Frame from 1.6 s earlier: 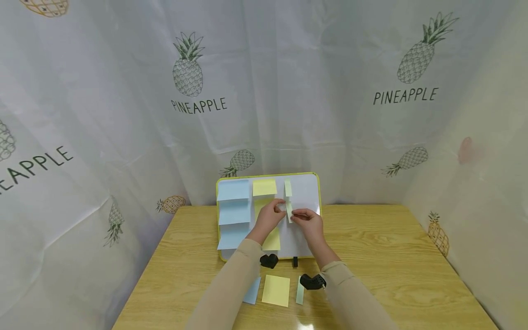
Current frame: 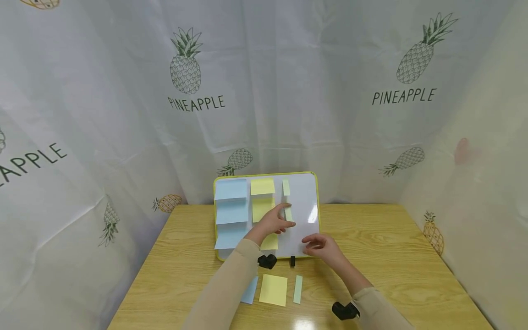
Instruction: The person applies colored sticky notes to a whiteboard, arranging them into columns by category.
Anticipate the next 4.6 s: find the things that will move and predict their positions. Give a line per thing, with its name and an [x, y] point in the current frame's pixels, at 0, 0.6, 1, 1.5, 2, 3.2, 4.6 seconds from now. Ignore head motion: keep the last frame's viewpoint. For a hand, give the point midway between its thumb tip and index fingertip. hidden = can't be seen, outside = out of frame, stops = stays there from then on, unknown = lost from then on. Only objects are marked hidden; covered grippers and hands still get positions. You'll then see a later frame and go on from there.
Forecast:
left hand: [295, 216] [297, 253] [297, 280] [294, 296] [296, 300] [297, 298] [301, 295]
right hand: [306, 249] [306, 268] [303, 289] [300, 295] [299, 293] [298, 290] [307, 276]

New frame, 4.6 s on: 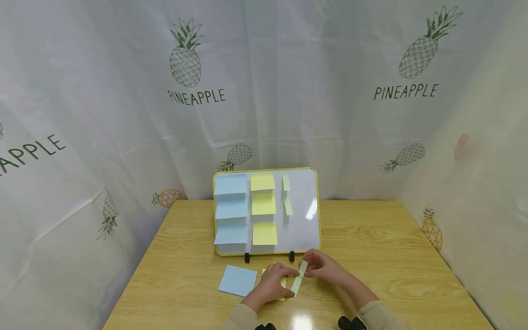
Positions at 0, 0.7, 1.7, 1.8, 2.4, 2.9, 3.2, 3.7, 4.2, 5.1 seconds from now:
narrow pale green sticky note: [303, 269] [303, 268] [307, 262] [308, 261] [313, 247] [307, 238] [297, 237] [292, 234] [291, 234] [288, 235]
left hand: [300, 290] [301, 290] [301, 288] [301, 288] [300, 289] [294, 272] [286, 246] [283, 237] [285, 237] [287, 232]
right hand: [306, 271] [305, 268] [311, 260] [311, 259] [318, 244] [315, 239] [306, 240] [297, 241] [294, 243] [293, 247]

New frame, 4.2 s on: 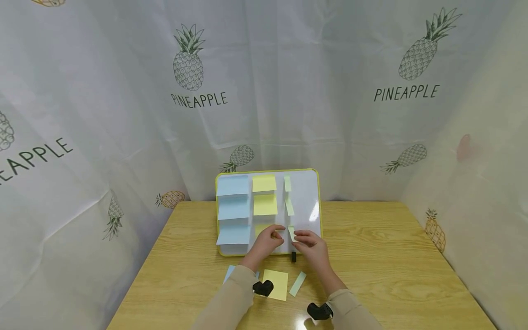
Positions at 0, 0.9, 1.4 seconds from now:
right hand: [295, 244] [294, 247] [306, 252]

